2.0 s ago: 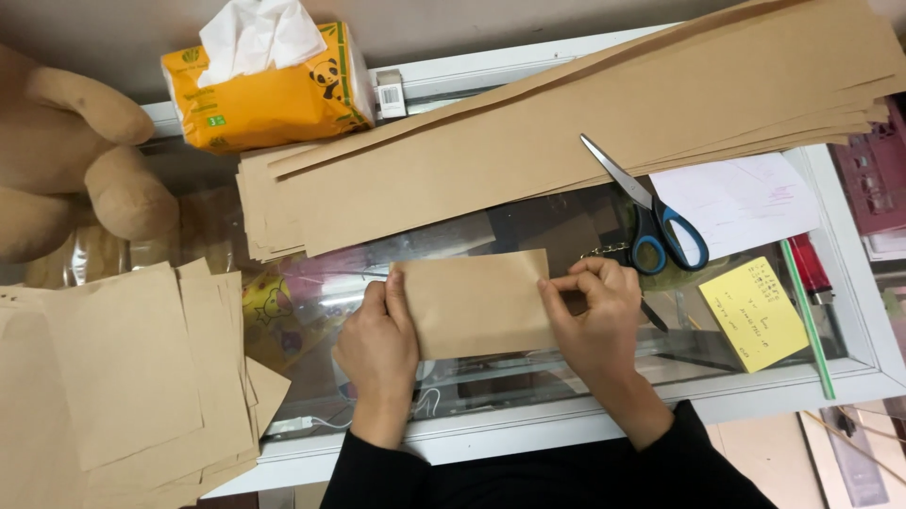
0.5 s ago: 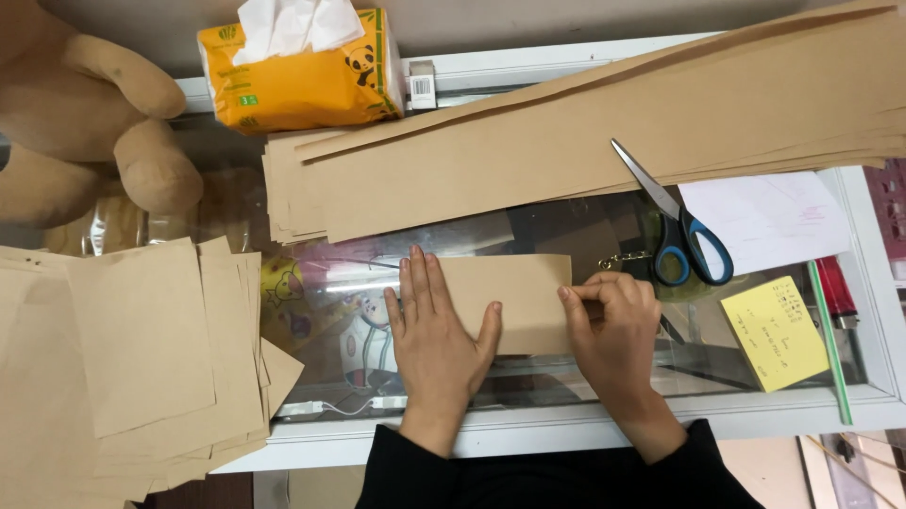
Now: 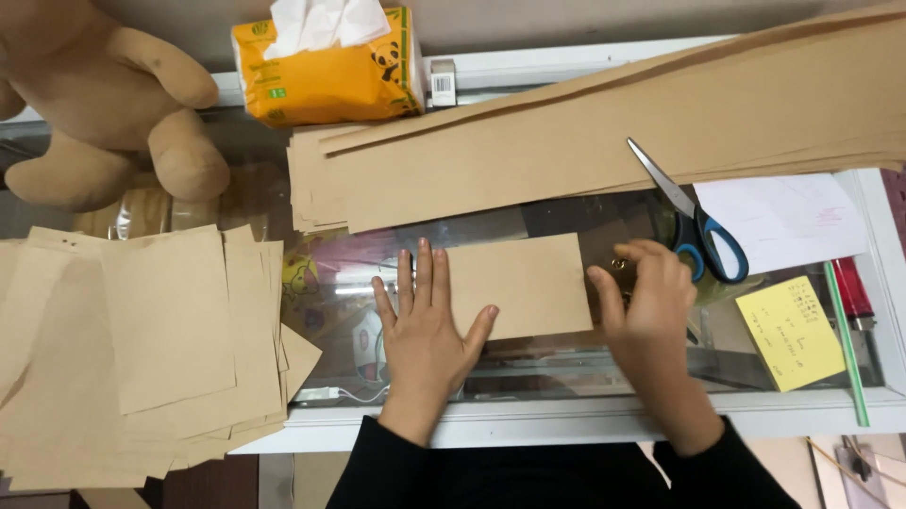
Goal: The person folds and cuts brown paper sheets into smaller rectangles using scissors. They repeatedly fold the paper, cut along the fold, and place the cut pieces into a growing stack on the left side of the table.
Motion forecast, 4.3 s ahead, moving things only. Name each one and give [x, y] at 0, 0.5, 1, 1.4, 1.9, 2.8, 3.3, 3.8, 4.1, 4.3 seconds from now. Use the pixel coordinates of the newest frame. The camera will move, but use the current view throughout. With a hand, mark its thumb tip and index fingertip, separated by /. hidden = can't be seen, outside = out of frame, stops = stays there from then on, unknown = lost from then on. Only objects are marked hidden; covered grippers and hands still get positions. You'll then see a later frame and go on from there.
scissors with black and blue handles: [694, 215] [694, 215] [694, 215] [694, 215] [694, 215] [687, 223] [645, 246] [548, 376] [528, 351] [524, 345]
small folded brown paper sheet: [510, 287] [533, 280] [542, 282] [539, 285] [536, 294] [575, 318] [460, 234] [446, 218] [415, 233] [409, 235]
left hand: [497, 307]/[440, 254] [500, 308]/[440, 252] [540, 296]/[529, 245] [541, 297]/[485, 244] [517, 319]/[482, 250] [501, 349]/[487, 341] [463, 273]/[479, 274] [426, 254]/[426, 276] [422, 264]/[432, 306] [425, 266]/[466, 270]
right hand: [586, 274]/[606, 256] [511, 284]/[539, 237] [534, 299]/[547, 242] [553, 280]/[585, 230] [570, 289]/[581, 241] [680, 265]/[707, 247] [646, 297]/[637, 292] [585, 433]/[552, 400] [562, 402]/[531, 388] [557, 396]/[522, 378]

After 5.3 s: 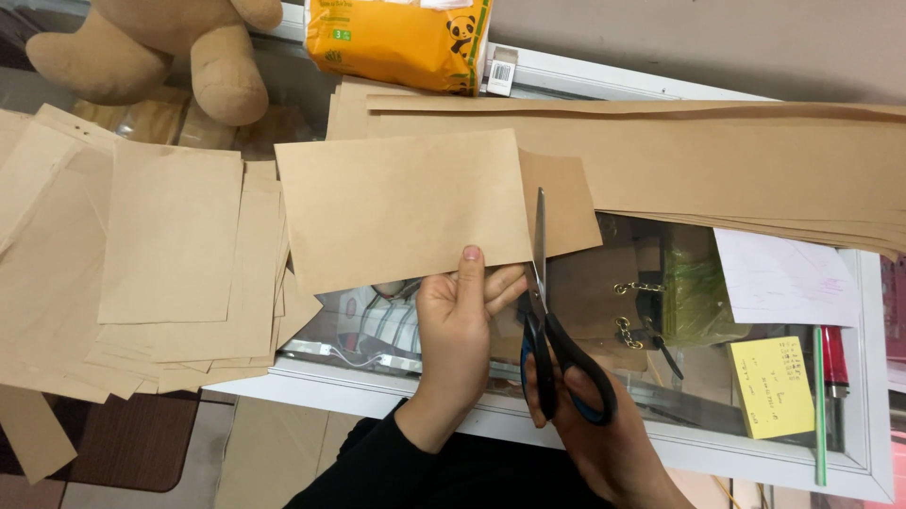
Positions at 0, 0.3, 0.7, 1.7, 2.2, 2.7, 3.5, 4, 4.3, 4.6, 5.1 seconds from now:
scissors with black and blue handles: [544, 314] [541, 311] [537, 312] [544, 297] [544, 276] [540, 276] [551, 256] [547, 253] [549, 251] [544, 252] [553, 260]
small folded brown paper sheet: [436, 209] [432, 208] [428, 207] [424, 211] [429, 212] [432, 211] [432, 210] [431, 209] [431, 208] [431, 211] [400, 205]
left hand: [472, 249]/[511, 283] [468, 248]/[504, 272] [466, 246]/[502, 276] [477, 250]/[527, 282] [480, 252]/[531, 269] [477, 252]/[526, 266] [481, 255]/[528, 271] [477, 254]/[524, 265] [476, 253]/[521, 288] [475, 254]/[521, 294] [455, 252]/[461, 278]
right hand: [568, 369]/[531, 356] [562, 369]/[531, 364] [554, 370]/[525, 364] [568, 355]/[536, 358] [564, 329]/[533, 329] [553, 330]/[526, 334] [571, 307]/[546, 315] [562, 310]/[540, 319] [572, 313]/[543, 320] [558, 312]/[541, 324] [568, 320]/[547, 322]

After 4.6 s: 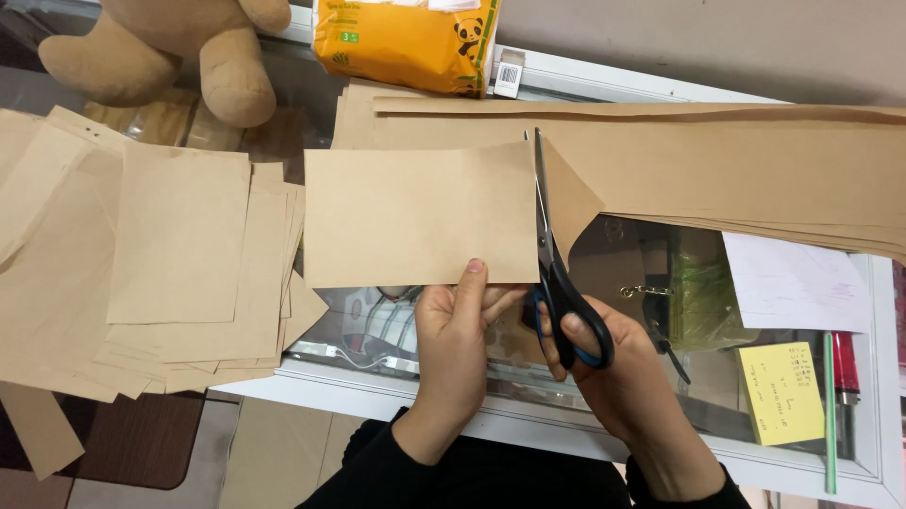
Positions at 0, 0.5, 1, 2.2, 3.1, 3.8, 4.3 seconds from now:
scissors with black and blue handles: [549, 257] [558, 265] [681, 302] [707, 273] stops
small folded brown paper sheet: [436, 216] [404, 210] [526, 210] [540, 224] [543, 285] [333, 213] [86, 225]
left hand: [480, 259]/[526, 300] [460, 256]/[465, 283] [476, 215]/[472, 199] [525, 224]/[527, 220] [490, 289]/[478, 238] [278, 281]/[269, 268] [191, 306]/[95, 325]
right hand: [564, 318]/[545, 330] [574, 326]/[551, 327] [642, 350]/[657, 338] [690, 313]/[702, 320] [626, 297]/[635, 278] [616, 304]/[625, 282] [591, 308]/[590, 296]

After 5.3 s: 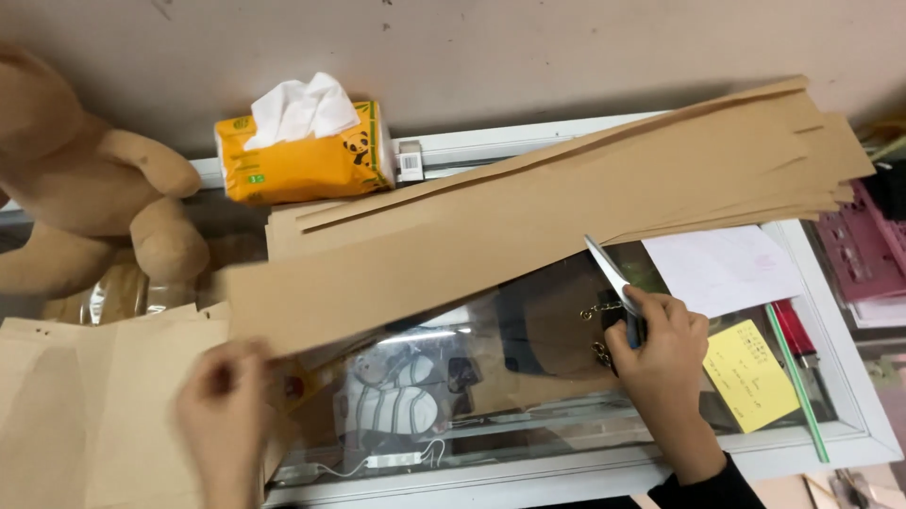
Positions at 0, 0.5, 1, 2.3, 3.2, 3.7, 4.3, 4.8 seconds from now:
scissors with black and blue handles: [626, 300] [654, 331] stops
long brown paper strip: [517, 233] hidden hidden [417, 343] [446, 358] [444, 358] [425, 371] [441, 361]
right hand: [623, 327]/[629, 290] [543, 328]/[541, 282] [554, 299]/[573, 261] [548, 296]/[555, 279] [575, 331]/[581, 315] stops

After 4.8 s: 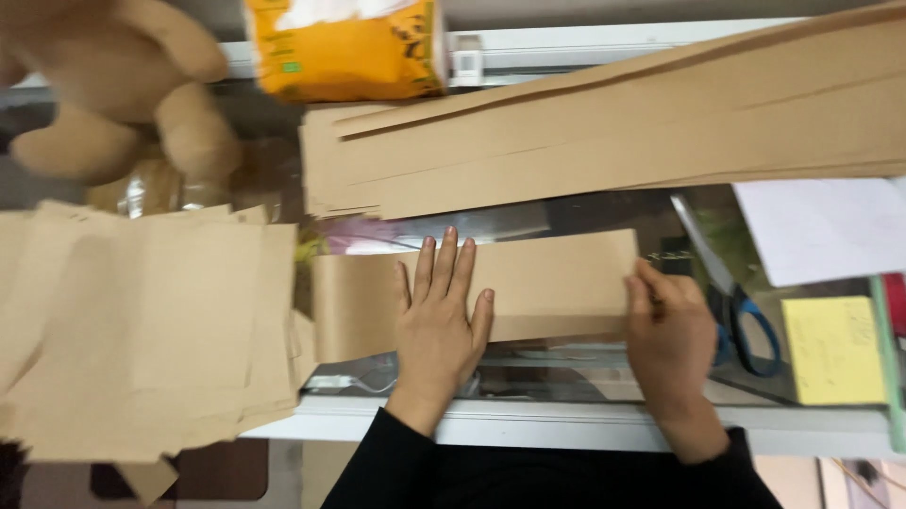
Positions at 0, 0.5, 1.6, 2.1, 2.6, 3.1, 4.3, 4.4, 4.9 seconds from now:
scissors with black and blue handles: [726, 290] [726, 290] [726, 290] [726, 290] [713, 279] [721, 296] [781, 275] [768, 286] [650, 338]
long brown paper strip: [477, 294] [474, 294] [468, 301] [473, 299] [471, 309] [471, 321] [482, 241] [504, 247] [485, 256]
left hand: [492, 294]/[472, 241] [383, 278]/[350, 227] [459, 297]/[457, 246] [370, 280]/[323, 243] [354, 335]/[337, 273] [320, 328]/[322, 304] [415, 217]/[418, 210] [438, 247]/[440, 235] [433, 293]/[442, 254]
right hand: [632, 281]/[641, 262] [633, 282]/[639, 264] [470, 311]/[466, 261] [569, 287]/[592, 235] [702, 309]/[701, 283] [720, 349]/[752, 314] [757, 340]/[805, 295] [715, 360]/[770, 307] [643, 371]/[618, 345]

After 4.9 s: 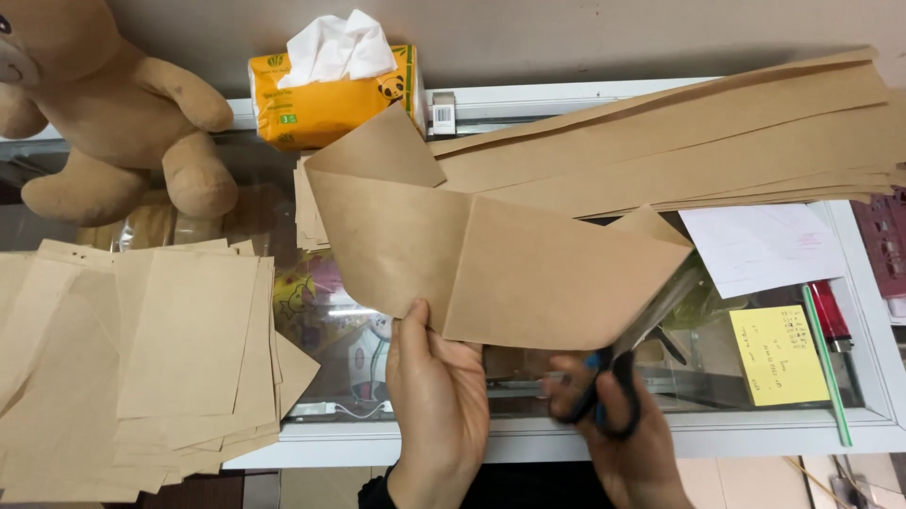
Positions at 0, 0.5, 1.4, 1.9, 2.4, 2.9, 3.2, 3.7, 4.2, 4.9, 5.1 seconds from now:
scissors with black and blue handles: [620, 353] [860, 235] [648, 364] [539, 364] [525, 316] [525, 315] [522, 311] [522, 311] [517, 313] stops
long brown paper strip: [460, 269] [483, 271] [496, 230] [502, 223] [503, 232] [501, 230] [500, 230] [498, 231] [491, 229] stops
left hand: [415, 301]/[423, 269] [438, 348]/[413, 328] [470, 257]/[468, 284] [452, 251]/[481, 241] [457, 260]/[493, 249] [455, 263]/[494, 249] [457, 263]/[495, 252] [453, 264]/[492, 260] [446, 261]/[477, 265] stops
right hand: [610, 377]/[589, 356] [830, 215]/[830, 211] [667, 370]/[646, 350] [555, 402]/[526, 373] [536, 355]/[513, 329] [537, 353]/[511, 329] [534, 351]/[512, 326] [533, 351]/[511, 333] [533, 355]/[513, 340] [521, 363]/[508, 327] [522, 360]/[510, 322]

